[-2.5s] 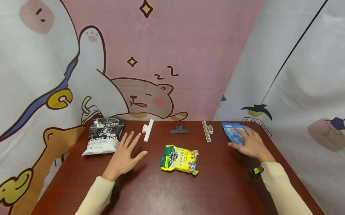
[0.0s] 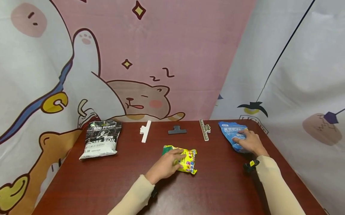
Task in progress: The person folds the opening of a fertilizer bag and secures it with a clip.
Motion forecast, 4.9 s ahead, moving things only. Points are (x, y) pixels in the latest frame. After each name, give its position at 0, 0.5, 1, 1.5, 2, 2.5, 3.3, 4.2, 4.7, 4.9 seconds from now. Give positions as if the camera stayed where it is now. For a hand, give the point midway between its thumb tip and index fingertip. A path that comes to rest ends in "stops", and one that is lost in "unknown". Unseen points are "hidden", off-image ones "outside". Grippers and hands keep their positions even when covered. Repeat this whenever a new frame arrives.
blue fertilizer bag: (236, 136) (235, 138) (234, 139) (233, 142) (232, 145) (230, 150) (229, 156) (224, 162) (220, 164) (220, 165)
right hand: (240, 135) (240, 137) (239, 138) (239, 141) (238, 145) (235, 150) (234, 158) (229, 165) (223, 166) (223, 166)

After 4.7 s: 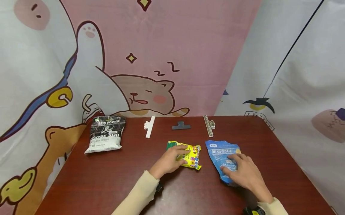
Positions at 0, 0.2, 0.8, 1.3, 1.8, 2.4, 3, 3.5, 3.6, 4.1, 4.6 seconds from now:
blue fertilizer bag: (225, 161) (225, 162) (228, 164) (228, 164) (228, 164) (229, 164) (229, 163) (230, 162) (230, 161) (229, 157) (226, 152)
left hand: (193, 157) (193, 156) (208, 149) (215, 147) (213, 144) (213, 149) (214, 150) (217, 149) (217, 148) (216, 142) (214, 138)
right hand: (228, 163) (228, 163) (238, 150) (245, 143) (245, 146) (244, 149) (244, 149) (245, 146) (245, 146) (248, 140) (249, 138)

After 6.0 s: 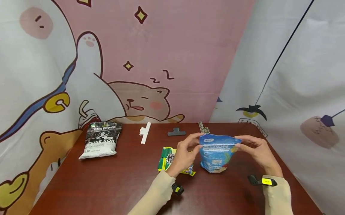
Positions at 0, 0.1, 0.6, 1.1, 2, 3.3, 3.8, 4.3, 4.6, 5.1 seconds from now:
left hand: (207, 141) (208, 141) (208, 143) (208, 147) (212, 147) (222, 147) (220, 148) (217, 148) stops
right hand: (240, 141) (240, 141) (238, 142) (237, 144) (232, 145) (227, 147) (229, 147) (232, 147) stops

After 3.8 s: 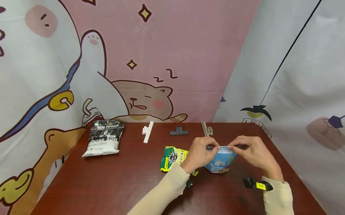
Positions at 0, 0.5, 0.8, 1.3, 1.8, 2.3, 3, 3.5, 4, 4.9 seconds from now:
left hand: (224, 148) (220, 148) (219, 148) (217, 148) (215, 148) (213, 147) (212, 149) (210, 148) stops
right hand: (232, 148) (236, 147) (236, 148) (238, 148) (239, 149) (242, 148) (243, 149) (243, 147) (242, 141) (230, 132)

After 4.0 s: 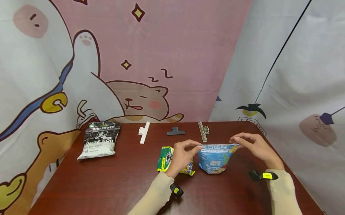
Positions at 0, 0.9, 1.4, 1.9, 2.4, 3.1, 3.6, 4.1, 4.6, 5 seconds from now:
patterned beige bag clip: (203, 131) (203, 131) (203, 131) (203, 131) (203, 131) (203, 131) (203, 131) (207, 131) (210, 130) (213, 131)
right hand: (238, 140) (226, 131) (219, 129) (214, 129) (211, 129) (210, 129) (211, 129) (212, 126) (216, 126) (219, 127)

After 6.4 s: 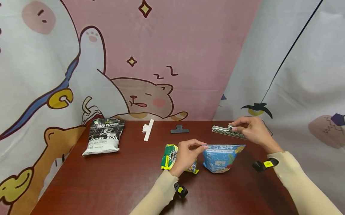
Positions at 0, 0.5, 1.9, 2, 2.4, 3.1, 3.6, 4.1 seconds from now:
patterned beige bag clip: (229, 131) (227, 134) (224, 141) (223, 141) (220, 143) (218, 144) stops
right hand: (236, 129) (236, 130) (232, 136) (231, 137) (228, 140) (226, 141) stops

